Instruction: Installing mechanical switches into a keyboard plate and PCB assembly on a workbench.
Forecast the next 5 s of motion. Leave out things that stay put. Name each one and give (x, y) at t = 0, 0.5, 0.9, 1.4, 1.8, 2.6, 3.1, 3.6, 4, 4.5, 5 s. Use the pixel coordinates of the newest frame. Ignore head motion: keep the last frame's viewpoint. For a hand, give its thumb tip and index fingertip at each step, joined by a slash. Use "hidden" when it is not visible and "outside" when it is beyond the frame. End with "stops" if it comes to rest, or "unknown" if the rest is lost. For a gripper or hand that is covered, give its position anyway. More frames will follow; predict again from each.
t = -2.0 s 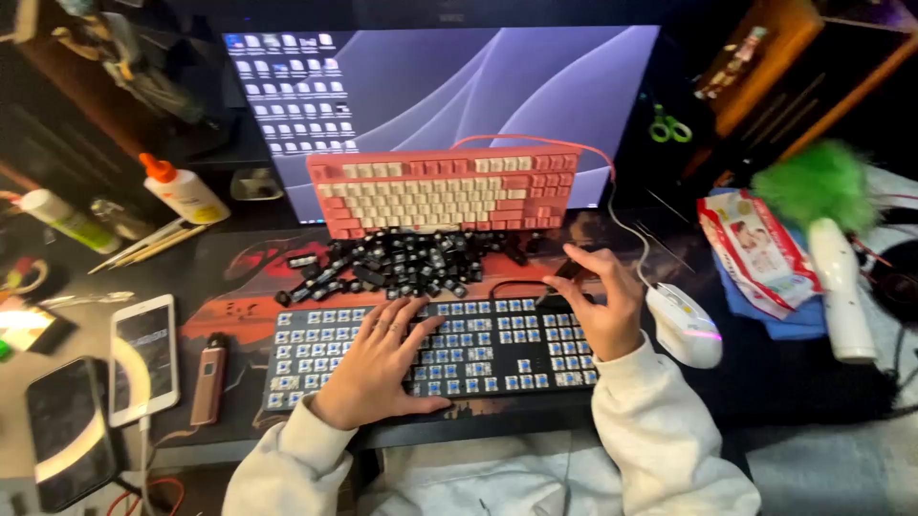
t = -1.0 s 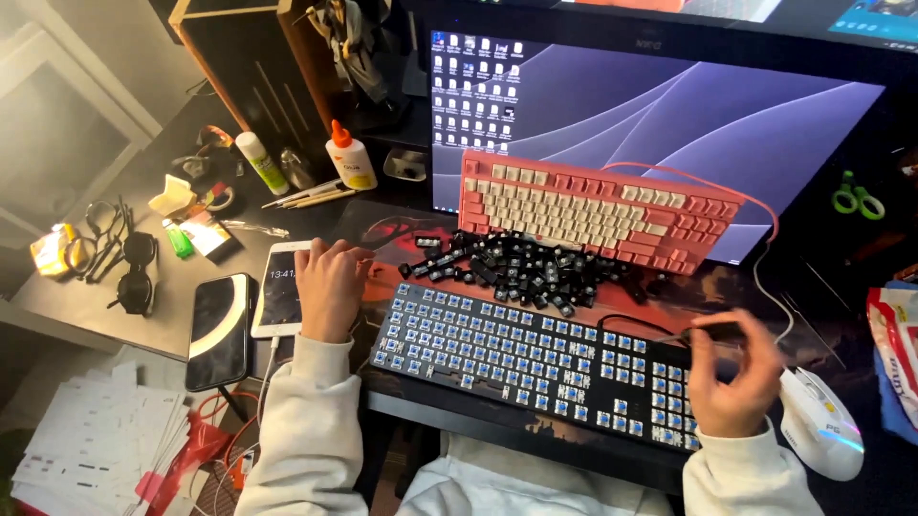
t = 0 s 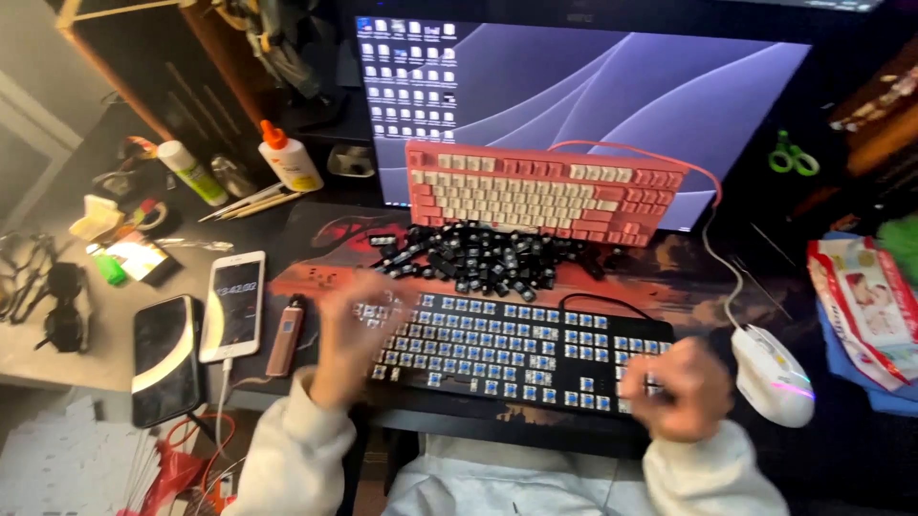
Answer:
black-handled screwdriver: (666, 394) (619, 460) (624, 461) (675, 449) (697, 379) (684, 381) (690, 383) (759, 391) (726, 366) (722, 363) (718, 366)
left hand: (416, 306)/(411, 300) (547, 434)/(552, 435) (549, 439)/(555, 437) (557, 432)/(556, 394) (539, 406)/(539, 353) stops
right hand: (627, 379)/(640, 370) (557, 468)/(555, 443) (561, 460)/(564, 444) (628, 423)/(632, 429) (670, 376)/(671, 370) (664, 385)/(666, 382) (663, 384)/(664, 382) (748, 392)/(745, 377) (724, 360)/(725, 357) (721, 359)/(722, 357) (692, 366)/(707, 354)

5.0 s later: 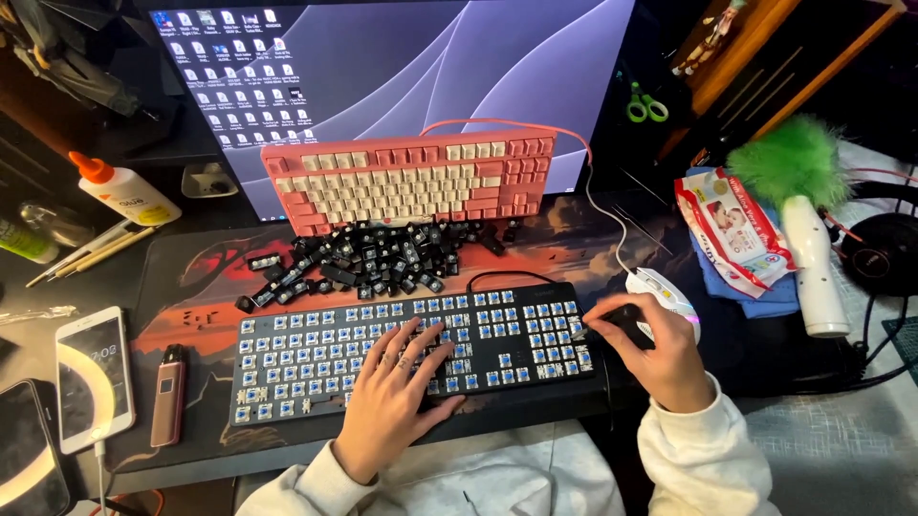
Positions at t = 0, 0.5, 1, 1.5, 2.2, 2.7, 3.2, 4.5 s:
left hand: (463, 395)/(453, 344) (464, 394)/(453, 345) (464, 395)/(454, 345) (464, 395)/(453, 345) (372, 352)/(367, 320) (200, 339)/(197, 327) (209, 324)/(202, 322) (209, 305)/(209, 309)
right hand: (592, 323)/(603, 309) (603, 312)/(601, 286) (622, 318)/(606, 294) (590, 321)/(626, 306) (608, 320)/(613, 299) (592, 322)/(632, 301) (585, 334)/(601, 317) (614, 327)/(612, 308)

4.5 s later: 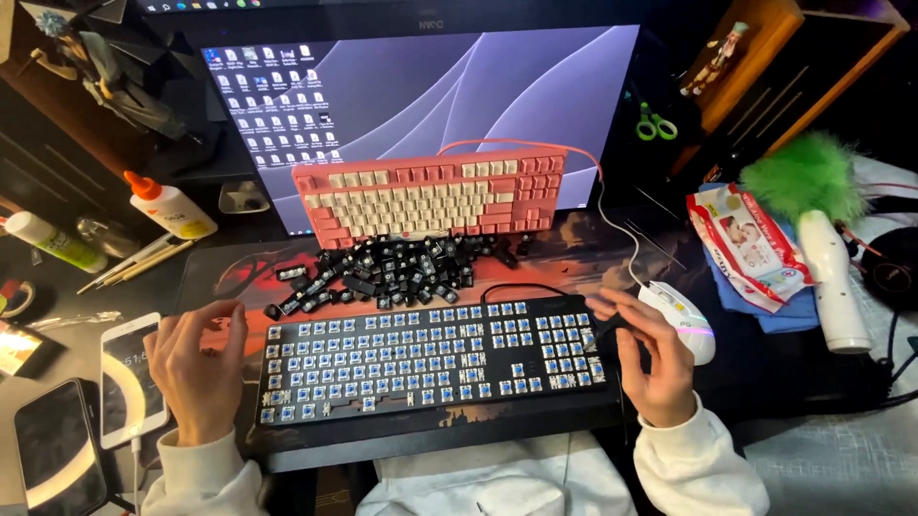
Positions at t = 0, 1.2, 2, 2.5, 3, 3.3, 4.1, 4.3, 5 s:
black-handled screwdriver: (614, 325) (597, 329) (547, 431) (545, 430) (560, 422) (612, 319) (594, 308) (594, 308) (638, 283)
left hand: (239, 309)/(239, 312) (472, 413)/(474, 407) (486, 436)/(476, 408) (486, 439)/(480, 412) (487, 436)/(483, 401) (490, 432)/(490, 418) stops
right hand: (621, 332)/(618, 313) (599, 337)/(603, 323) (494, 456)/(489, 453) (494, 445)/(497, 437) (516, 426)/(505, 428) (590, 319)/(590, 312) (578, 309)/(587, 316) (578, 309)/(588, 314) (632, 288)/(622, 271)

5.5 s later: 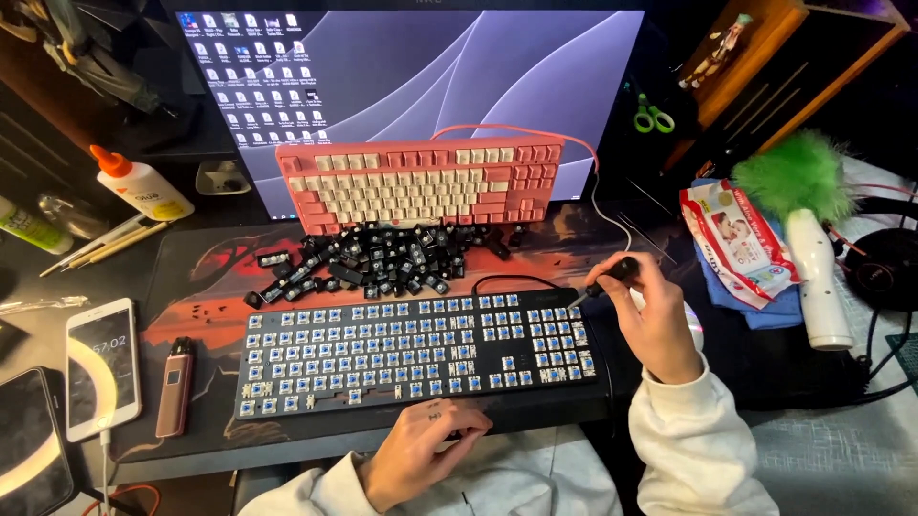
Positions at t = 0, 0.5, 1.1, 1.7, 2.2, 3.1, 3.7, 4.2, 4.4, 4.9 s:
black-handled screwdriver: (605, 282) (603, 283) (586, 290) (592, 287) (589, 289) (596, 288) (593, 292) stops
left hand: (479, 429)/(483, 426) (479, 428)/(484, 427) (480, 428)/(483, 427) (480, 429)/(483, 428) (481, 429)/(483, 430) (481, 431)/(482, 431) (297, 375)/(308, 335) (211, 314)/(207, 308) (216, 311)/(215, 305) (219, 321)/(209, 319)

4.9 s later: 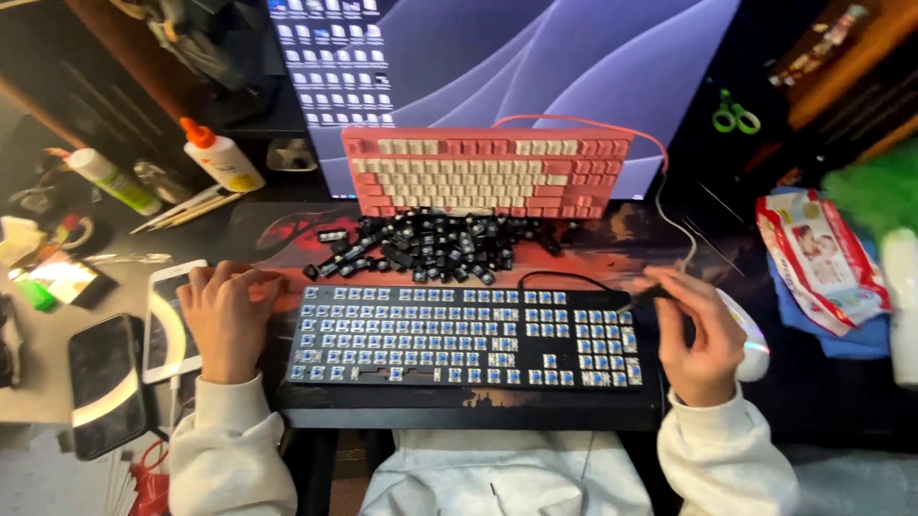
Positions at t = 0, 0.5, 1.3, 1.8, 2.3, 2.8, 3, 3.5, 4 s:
black-handled screwdriver: (647, 297) (651, 293) (634, 449) (597, 453) (589, 446) (615, 397) (610, 401) (616, 396) (616, 391)
left hand: (279, 288)/(270, 285) (281, 279)/(274, 275) (527, 461)/(527, 453) (526, 448)/(534, 419) (523, 448)/(519, 425) (497, 396)/(494, 389) (491, 391)/(491, 388) (483, 388)/(490, 384) (483, 387)/(490, 382)
right hand: (658, 289)/(663, 282) (666, 291)/(670, 268) (574, 474)/(564, 466) (535, 451)/(542, 449) (538, 444)/(543, 442) (571, 387)/(571, 386) (569, 392)/(572, 388) (569, 396)/(574, 383) (567, 387)/(569, 370)

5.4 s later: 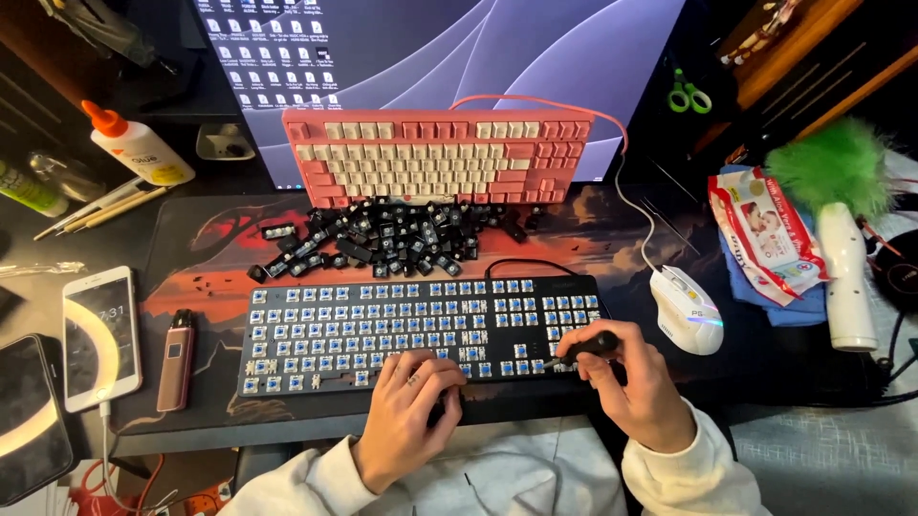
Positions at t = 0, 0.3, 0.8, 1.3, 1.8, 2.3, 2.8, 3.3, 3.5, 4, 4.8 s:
black-handled screwdriver: (585, 350) (581, 352) (578, 350) (577, 351) (569, 361) (571, 361) (557, 357) (548, 329) (560, 324) (569, 336) (563, 338)
left hand: (455, 387)/(461, 383) (455, 387)/(461, 384) (455, 388)/(461, 384) (457, 389)/(461, 385) (457, 389)/(461, 385) (462, 386)/(464, 380) (468, 383)/(465, 374) (480, 365)/(477, 359) (483, 365)/(477, 361) (479, 366)/(472, 365) (220, 282)/(223, 280)
right hand: (586, 357)/(586, 340) (582, 359)/(582, 342) (577, 358)/(577, 341) (576, 360)/(576, 343) (543, 371)/(546, 352) (552, 367)/(574, 362) (571, 361)/(552, 343) (558, 335)/(554, 309) (555, 329)/(572, 309) (565, 350)/(586, 323) (578, 345)/(581, 327)

